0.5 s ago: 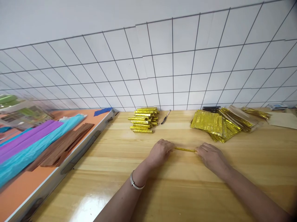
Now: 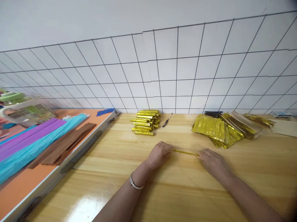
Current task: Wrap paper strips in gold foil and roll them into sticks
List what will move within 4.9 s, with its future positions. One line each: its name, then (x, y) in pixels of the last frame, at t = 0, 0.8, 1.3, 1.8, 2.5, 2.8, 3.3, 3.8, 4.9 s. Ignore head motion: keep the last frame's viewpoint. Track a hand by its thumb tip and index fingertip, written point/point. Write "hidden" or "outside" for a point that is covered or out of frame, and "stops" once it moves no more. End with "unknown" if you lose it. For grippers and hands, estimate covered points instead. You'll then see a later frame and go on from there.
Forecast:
folded gold foil paper strip: (186, 153) (188, 157) (184, 155) (186, 153) (185, 151) (185, 151) (190, 151) (195, 157) (195, 156)
left hand: (171, 151)/(176, 149) (183, 159)/(182, 159) (173, 153)/(174, 153) (172, 151)/(173, 150) (172, 147)/(175, 149) (173, 147)/(175, 150) (178, 153)/(178, 157) (189, 166)/(186, 172) (186, 165)/(189, 156)
right hand: (202, 157)/(199, 157) (195, 160)/(190, 159) (195, 160)/(196, 162) (200, 160)/(197, 158) (201, 157)/(197, 154) (199, 157)/(195, 150) (201, 153)/(200, 144) (201, 153)/(202, 141) (196, 156)/(198, 143)

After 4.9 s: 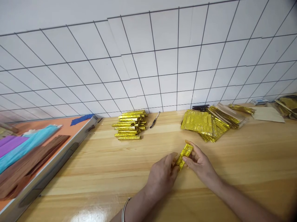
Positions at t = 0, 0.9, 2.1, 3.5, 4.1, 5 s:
folded gold foil paper strip: (184, 157) (182, 160) (185, 164) (186, 165) (185, 165) (187, 170)
left hand: (175, 168)/(178, 158) (175, 164)/(180, 162) (180, 170)/(186, 162) (178, 171)/(185, 165) stops
right hand: (185, 157)/(186, 142) (186, 155)/(184, 148) (187, 162)/(190, 142) (188, 163)/(189, 142) (187, 162)/(190, 142) (185, 165)/(184, 145)

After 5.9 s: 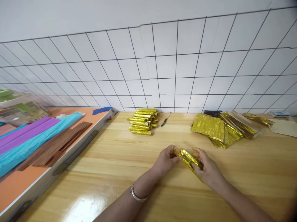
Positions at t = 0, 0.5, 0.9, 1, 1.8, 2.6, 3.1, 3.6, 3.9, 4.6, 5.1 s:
folded gold foil paper strip: (190, 160) (190, 160) (188, 159) (188, 160) (187, 160) (187, 159) (186, 147) (188, 147) (190, 148) (192, 149) (194, 153)
left hand: (183, 159)/(179, 156) (180, 154)/(182, 152) (183, 156)/(181, 155) (183, 156)/(181, 156) (182, 155)/(178, 156) (181, 155)/(182, 152) (172, 145)/(171, 142) (173, 147)/(173, 144) (179, 151)/(178, 148) (181, 154)/(180, 152) (187, 163)/(185, 159)
right hand: (194, 165)/(193, 149) (195, 162)/(190, 155) (196, 162)/(190, 155) (196, 163)/(189, 155) (197, 163)/(189, 155) (196, 164)/(189, 155) (202, 155)/(204, 150) (203, 153)/(202, 151) (205, 152)/(203, 149) (207, 151)/(206, 150) (207, 151)/(206, 149)

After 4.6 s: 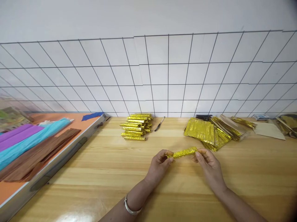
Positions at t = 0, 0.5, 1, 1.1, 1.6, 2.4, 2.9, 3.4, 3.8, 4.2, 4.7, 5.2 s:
folded gold foil paper strip: (184, 153) (185, 156) (184, 165) (183, 165) (184, 167) stops
left hand: (174, 159)/(173, 156) (179, 168)/(177, 164) (182, 167)/(181, 166) (183, 166)/(182, 165) (182, 169)/(182, 168) (182, 172)/(184, 172) (183, 173)/(185, 173) (182, 174)/(185, 173) (182, 173)/(184, 172) (182, 173)/(185, 172) (180, 172)/(186, 163) (181, 171)/(186, 162)
right hand: (198, 154)/(197, 154) (198, 154)/(197, 152) (194, 165)/(188, 161) (193, 166)/(188, 162) (193, 168)/(190, 166) (194, 170)/(190, 170) (193, 170)/(192, 173) (193, 169)/(191, 171) (193, 170)/(190, 171) stops

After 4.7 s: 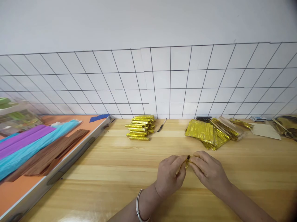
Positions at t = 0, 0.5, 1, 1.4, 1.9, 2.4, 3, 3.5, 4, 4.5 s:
folded gold foil paper strip: (187, 162) (187, 162) (188, 160) (189, 161) (191, 160) (189, 161) (185, 159) (182, 160) stops
left hand: (182, 166)/(188, 158) (183, 165)/(187, 157) (183, 165)/(188, 157) (184, 166)/(189, 157) (185, 166)/(188, 159) (185, 167)/(187, 164) (183, 166)/(184, 158) (177, 161)/(180, 158) (176, 164)/(180, 159) (174, 162)/(180, 159)
right hand: (194, 163)/(190, 163) (194, 163)/(190, 164) (194, 163)/(190, 162) (194, 162)/(191, 161) (193, 164)/(191, 157) (190, 166)/(187, 157) (192, 159)/(190, 156) (187, 163)/(184, 158) stops

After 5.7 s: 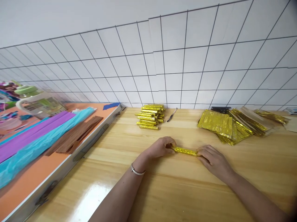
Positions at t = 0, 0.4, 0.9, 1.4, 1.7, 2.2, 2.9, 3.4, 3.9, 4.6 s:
folded gold foil paper strip: (186, 151) (188, 151) (187, 151) (189, 152) (189, 151) (190, 149) (192, 151) stops
left hand: (175, 152)/(175, 147) (177, 150)/(178, 148) (176, 152)/(178, 148) (180, 152)/(182, 151) (179, 151)/(180, 148) (182, 144)/(180, 139) (188, 148)/(185, 147) (187, 149)/(187, 150) (188, 150)/(186, 150) (187, 147)/(186, 145)
right hand: (201, 157)/(198, 157) (201, 157)/(198, 155) (201, 157)/(198, 154) (200, 157)/(197, 155) (201, 156)/(198, 155) (200, 158)/(196, 152) (199, 158)/(196, 153) (200, 158)/(196, 152) stops

